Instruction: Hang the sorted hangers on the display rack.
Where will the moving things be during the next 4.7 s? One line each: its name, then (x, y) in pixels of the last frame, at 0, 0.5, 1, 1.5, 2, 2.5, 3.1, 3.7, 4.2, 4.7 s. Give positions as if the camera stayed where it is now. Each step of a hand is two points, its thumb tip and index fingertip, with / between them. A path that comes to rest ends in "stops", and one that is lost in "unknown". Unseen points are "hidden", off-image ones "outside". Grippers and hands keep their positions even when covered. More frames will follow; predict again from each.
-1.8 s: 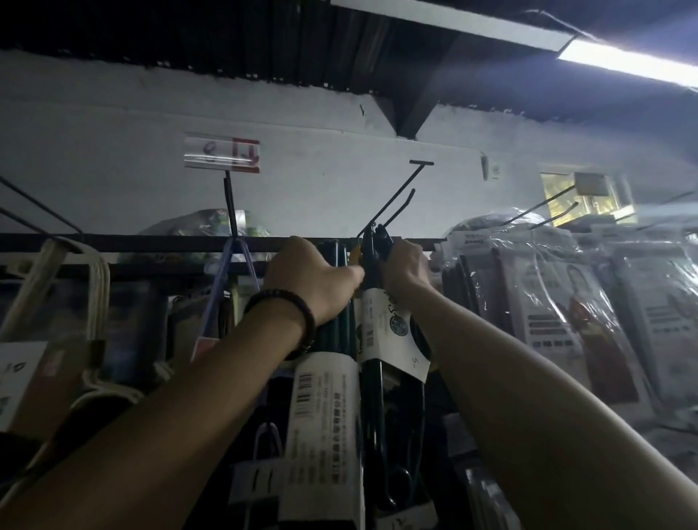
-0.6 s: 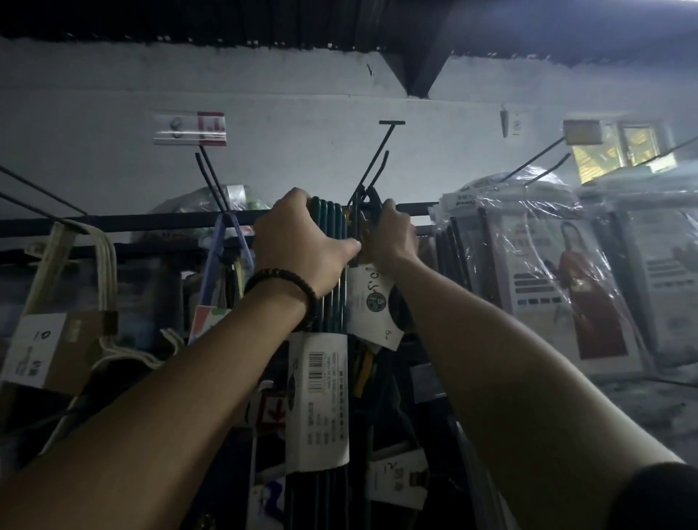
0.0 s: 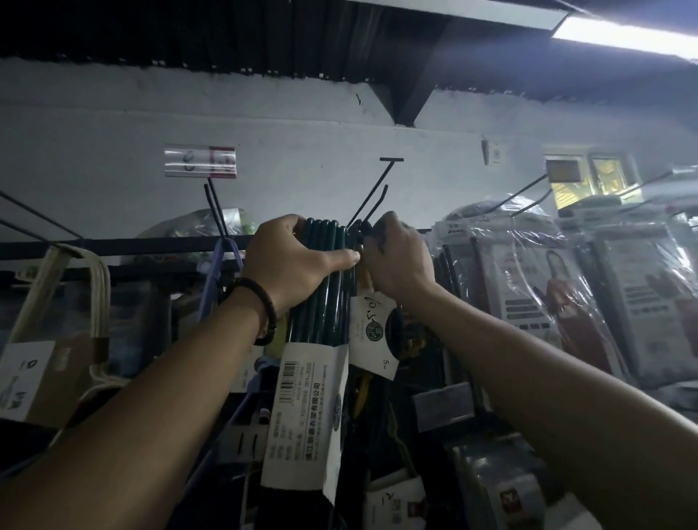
dark green hanger pack: (376, 344) (363, 342) (348, 340) (348, 340) hidden hidden hidden hidden hidden hidden
dark green hanger pack: (309, 404) (292, 375) (392, 329) (393, 331) (374, 336) (363, 351) stops
left hand: (360, 253)/(329, 246) (295, 183)/(282, 210) (377, 189)/(357, 184) (378, 235)/(385, 207) (358, 290)/(371, 256) (333, 331)/(336, 325) unknown
right hand: (372, 236)/(379, 237) (295, 247)/(303, 261) (401, 215)/(405, 222) (414, 238)/(412, 238) (389, 265)/(394, 261) (380, 288)/(378, 291) unknown

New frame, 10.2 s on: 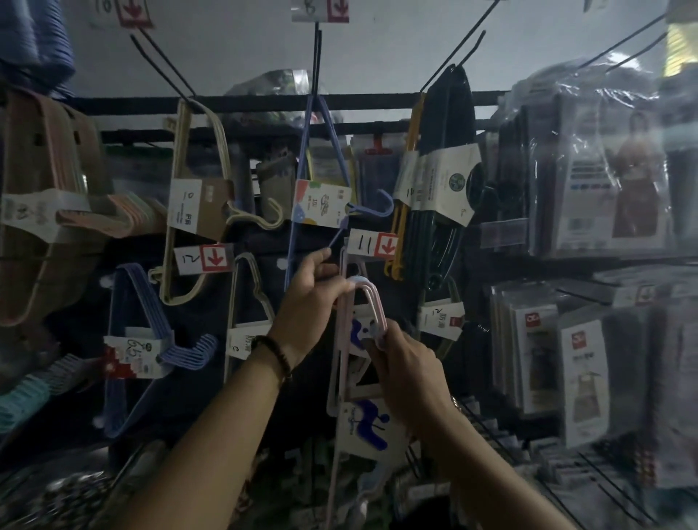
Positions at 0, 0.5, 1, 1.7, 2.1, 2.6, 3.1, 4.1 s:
pink and blue hanger pack: (369, 426) (377, 396) (378, 375) (350, 347) stops
left hand: (350, 277)/(336, 251) (358, 251)/(366, 249) (352, 241)/(360, 239) (327, 324)/(331, 317) outside unknown
right hand: (368, 339)/(380, 345) (376, 317)/(385, 325) (377, 296)/(385, 301) (356, 312)/(368, 300) outside outside outside outside

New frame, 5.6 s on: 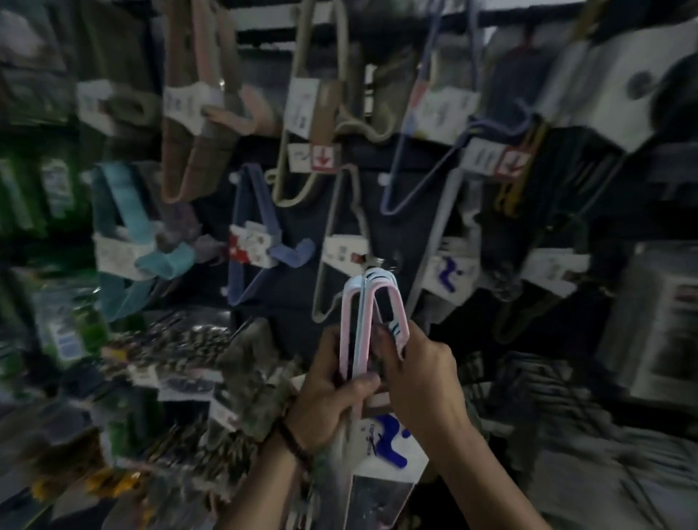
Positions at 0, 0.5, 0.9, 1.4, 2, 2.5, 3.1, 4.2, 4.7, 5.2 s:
pink and blue hanger pack: (390, 443) (478, 380) (482, 350) (475, 307) (459, 289) (466, 231) (466, 231) hidden hidden hidden
pink and blue hanger pack: (351, 443) (384, 387) (354, 331) (353, 317) (370, 341) (423, 363) (460, 340) (449, 293) stops
price tag marked 11: (496, 161) (496, 161) (496, 161) (491, 137) (490, 138) (488, 163) (489, 154) hidden hidden hidden
left hand: (375, 371)/(362, 340) (437, 247)/(411, 267) (446, 206)/(459, 172) (438, 188)/(460, 144) (449, 202)/(464, 144) (458, 207)/(447, 166) (476, 177)/(471, 171) (286, 444)/(289, 434) outside outside
right hand: (379, 327)/(386, 344) (477, 266)/(487, 269) (485, 248)/(494, 257) (480, 208)/(488, 217) (460, 216)/(484, 221) (423, 269)/(441, 227) (464, 247)/(474, 217) (347, 333)/(349, 325) outside outside

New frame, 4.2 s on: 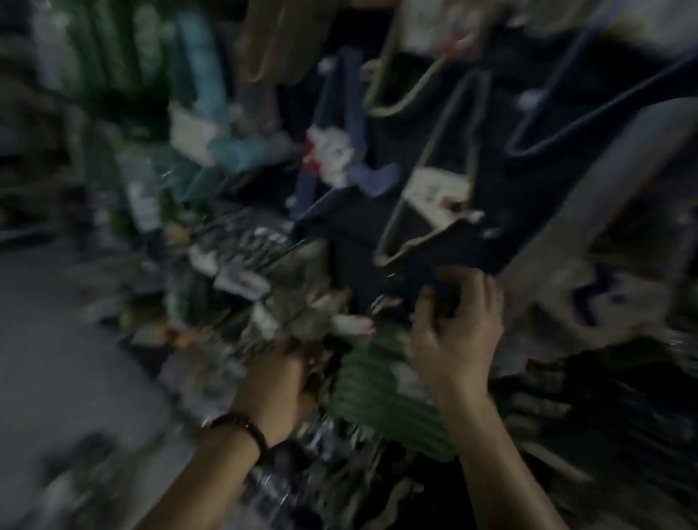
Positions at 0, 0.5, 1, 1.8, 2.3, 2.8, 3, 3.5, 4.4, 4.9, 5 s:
left hand: (322, 377)/(328, 369) outside outside outside outside outside outside (422, 379)/(440, 389) outside outside outside
right hand: (435, 289)/(441, 280) outside outside outside outside outside/(72, 509) (115, 490)/(153, 455) (445, 446)/(451, 467) outside outside outside

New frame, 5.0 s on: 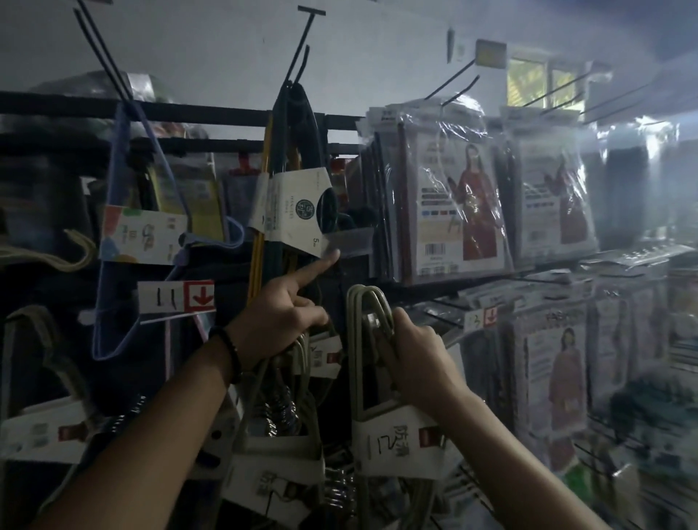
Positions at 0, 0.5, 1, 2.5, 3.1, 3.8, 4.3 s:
olive green hanger pack: (398, 439) (405, 409) (393, 424) (357, 374) (338, 366) (325, 359) (325, 359)
olive green hanger pack: (275, 481) (283, 477) (277, 506) (263, 486) (294, 489) (339, 472) (375, 404)
left hand: (322, 311)/(340, 252) (315, 303)/(344, 247) (335, 310)/(353, 245) (317, 312)/(354, 244) (327, 317)/(356, 242) (335, 291)/(350, 243) (332, 284)/(354, 242)
right hand: (379, 333)/(387, 334) (370, 308)/(385, 310) (366, 316)/(370, 323) (342, 294)/(347, 296) (333, 314)/(337, 314) (343, 390)/(346, 382) (384, 336)/(382, 330)

